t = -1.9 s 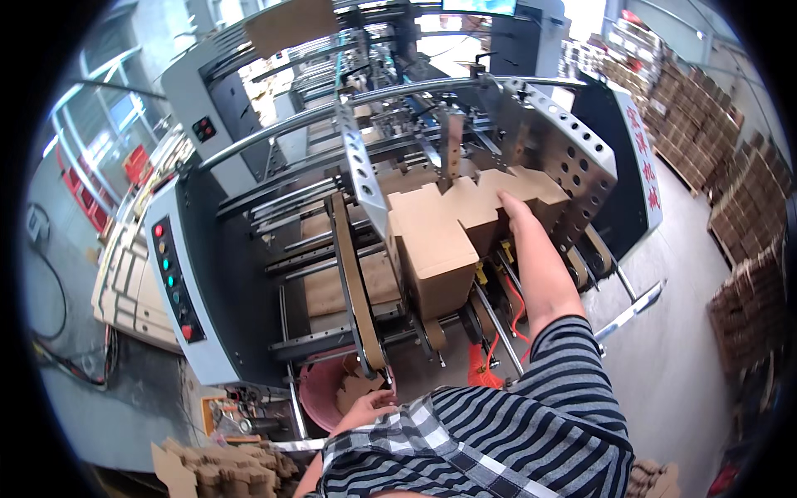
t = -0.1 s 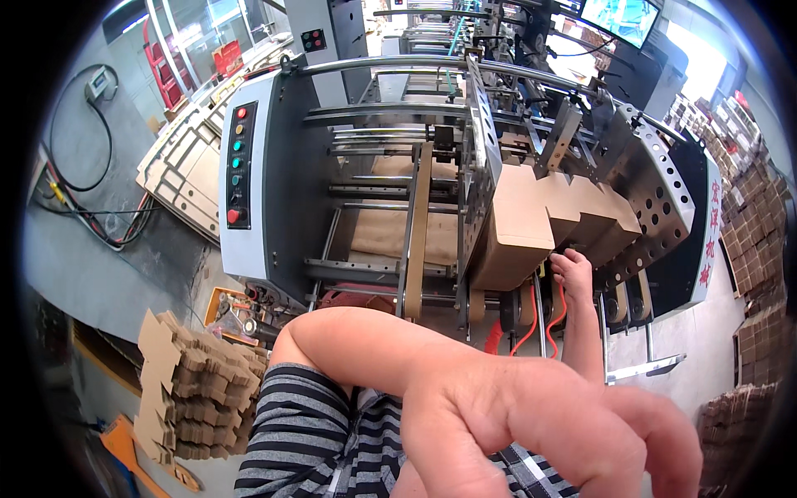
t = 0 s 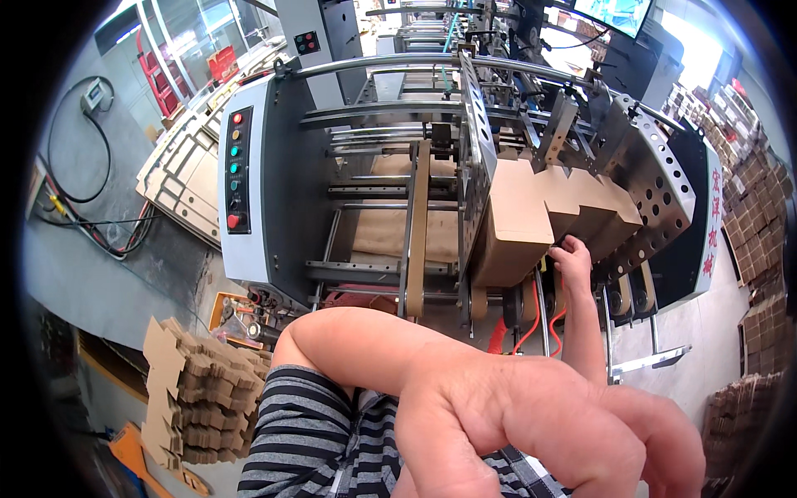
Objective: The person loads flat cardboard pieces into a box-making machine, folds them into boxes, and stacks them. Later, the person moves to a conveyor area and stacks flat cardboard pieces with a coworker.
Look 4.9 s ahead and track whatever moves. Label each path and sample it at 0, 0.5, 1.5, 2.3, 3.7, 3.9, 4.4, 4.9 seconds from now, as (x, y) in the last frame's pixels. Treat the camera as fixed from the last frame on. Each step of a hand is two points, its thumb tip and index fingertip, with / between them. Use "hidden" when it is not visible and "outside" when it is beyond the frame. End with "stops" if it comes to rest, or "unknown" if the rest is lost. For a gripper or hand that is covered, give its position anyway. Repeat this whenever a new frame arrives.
left hand: outside outside (323, 409)/(360, 406) (333, 353)/(370, 336) (381, 308)/(415, 294) (385, 311)/(411, 298) (391, 327)/(399, 326) (305, 399)/(310, 392)
right hand: (551, 248)/(566, 236) (536, 258)/(547, 233) (525, 263)/(534, 246) (520, 270)/(530, 251) (611, 242)/(611, 240) (602, 242)/(605, 239) (489, 321)/(468, 297) (392, 375)/(381, 358)

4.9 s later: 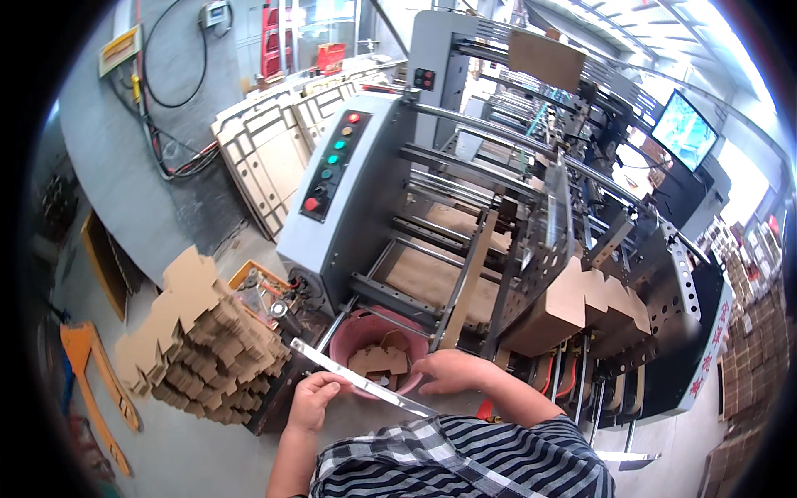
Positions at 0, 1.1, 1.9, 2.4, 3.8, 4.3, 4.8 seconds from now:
bundle of flat brown cardboard blanks: (172, 317) (172, 317) (177, 330) (175, 333) (168, 327) (154, 317) (157, 321)
left hand: (335, 386)/(343, 380) (133, 438)/(133, 431) (132, 362)/(130, 360) (132, 366)/(136, 362) (128, 364)/(126, 356) (118, 367)/(102, 352) (118, 370)/(99, 356)
right hand: (425, 391)/(417, 374) (245, 298)/(255, 287) (220, 273)/(229, 275) (218, 269)/(240, 276) (209, 257)/(223, 255) (218, 265)/(222, 241) (230, 275)/(227, 249)

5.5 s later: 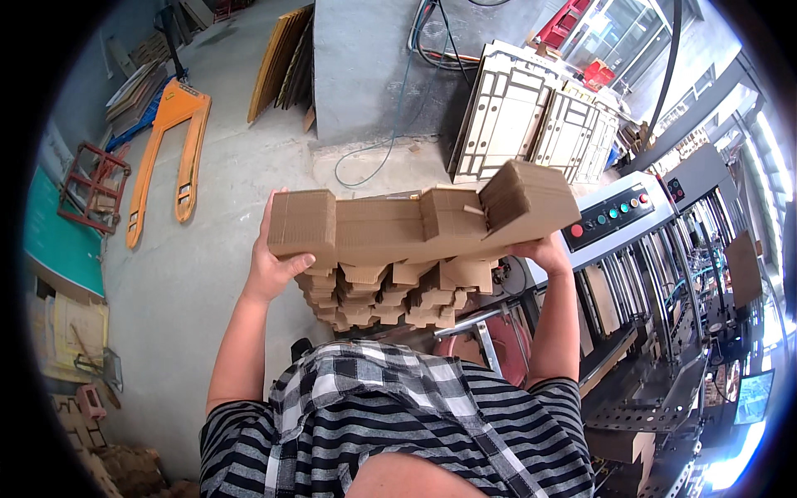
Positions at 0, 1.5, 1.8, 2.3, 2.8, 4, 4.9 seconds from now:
bundle of flat brown cardboard blanks: (408, 224) (554, 341) (544, 351) (532, 355) (554, 354) (441, 217) (391, 222)
left hand: (314, 256)/(276, 192) (546, 261)/(529, 262) (531, 269)/(521, 270) (517, 282)/(507, 276) (560, 282)/(556, 261) (276, 225)/(257, 151) (275, 241)/(261, 186)
right hand: (512, 249)/(516, 224) (607, 388)/(595, 388) (594, 390)/(582, 392) (580, 391)/(569, 395) (591, 407)/(582, 404) (553, 256)/(564, 230) (472, 231)/(471, 220)

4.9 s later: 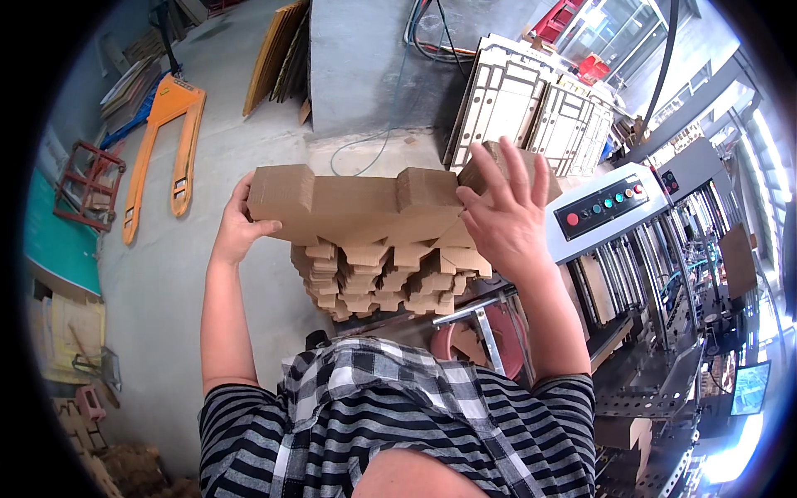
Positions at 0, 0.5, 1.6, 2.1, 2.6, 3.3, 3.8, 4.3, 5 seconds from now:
bundle of flat brown cardboard blanks: (392, 207) (399, 205) (397, 204) (403, 202) (410, 202) stops
left hand: (278, 226)/(263, 172) (280, 227)/(265, 173) (276, 226)/(250, 154) (408, 226)/(388, 161) (414, 228)/(389, 185) (417, 229)/(391, 189) (417, 229)/(391, 190) (413, 229)/(390, 190) (398, 225)/(379, 183)
right hand: (473, 212)/(473, 202) (522, 221)/(525, 222) (499, 222)/(503, 194) (498, 222)/(503, 193) (545, 196)/(559, 145) (492, 139)/(502, 142) (505, 137)/(510, 137) (609, 198)/(609, 197) (484, 157)/(484, 154)

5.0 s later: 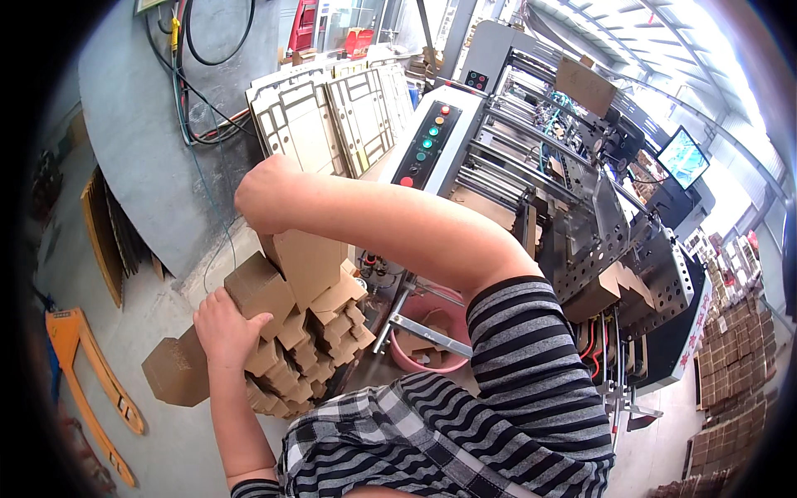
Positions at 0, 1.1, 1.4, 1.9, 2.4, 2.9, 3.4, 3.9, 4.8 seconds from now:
bundle of flat brown cardboard blanks: (255, 299) (256, 293) (251, 297) (252, 298) (258, 290) (251, 298) (257, 294) (258, 294) (280, 255)
left hand: (263, 319)/(224, 299) (274, 312)/(232, 298) (275, 311)/(234, 297) (276, 311)/(235, 295) (277, 311)/(237, 296) (277, 313)/(237, 298) (274, 312)/(235, 297) (270, 315)/(242, 303) (264, 308)/(236, 281)
right hand: (269, 218)/(269, 214) (322, 177)/(327, 174) (279, 216)/(293, 205) (289, 205)/(297, 202) (425, 168)/(428, 161) (282, 211)/(296, 205) (368, 149)/(371, 144) (259, 304)/(236, 280) (266, 296)/(251, 271)

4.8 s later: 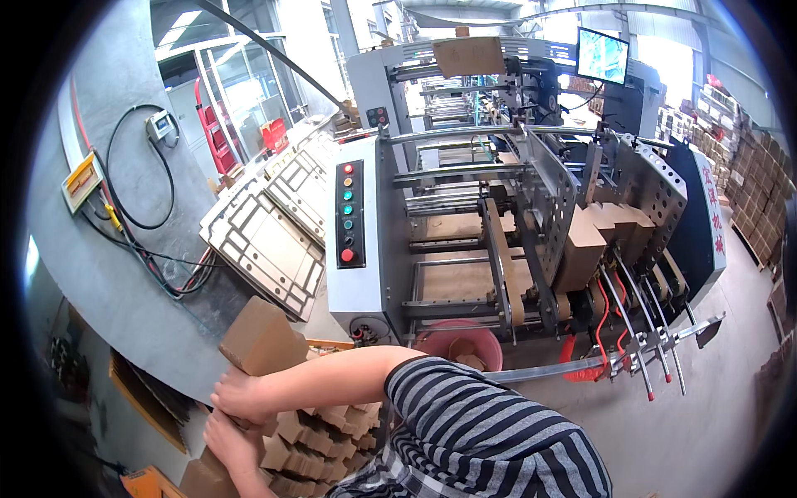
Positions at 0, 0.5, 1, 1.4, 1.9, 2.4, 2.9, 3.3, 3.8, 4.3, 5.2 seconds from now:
bundle of flat brown cardboard blanks: (249, 380) (277, 321) (507, 247) (597, 267) (664, 233) (626, 190) (612, 200) (598, 214) (589, 219) (590, 222) (581, 226)
left hand: (255, 423)/(225, 411) (329, 369)/(291, 314) (385, 407)/(364, 379) (438, 384)/(425, 356) (511, 332)/(506, 305) (498, 334)/(495, 305) (493, 342)/(491, 313) (492, 345)/(489, 316) (494, 347)/(492, 319) (496, 352)/(495, 326) (495, 353)/(494, 330)
right hand: (254, 413)/(235, 400) (295, 320)/(286, 293) (512, 290)/(519, 258) (609, 285)/(605, 273) (684, 239)/(682, 240) (639, 183)/(642, 188) (622, 187)/(626, 189) (604, 204)/(608, 206) (598, 209)/(597, 214) (601, 209)/(600, 219) (605, 212)/(605, 222)

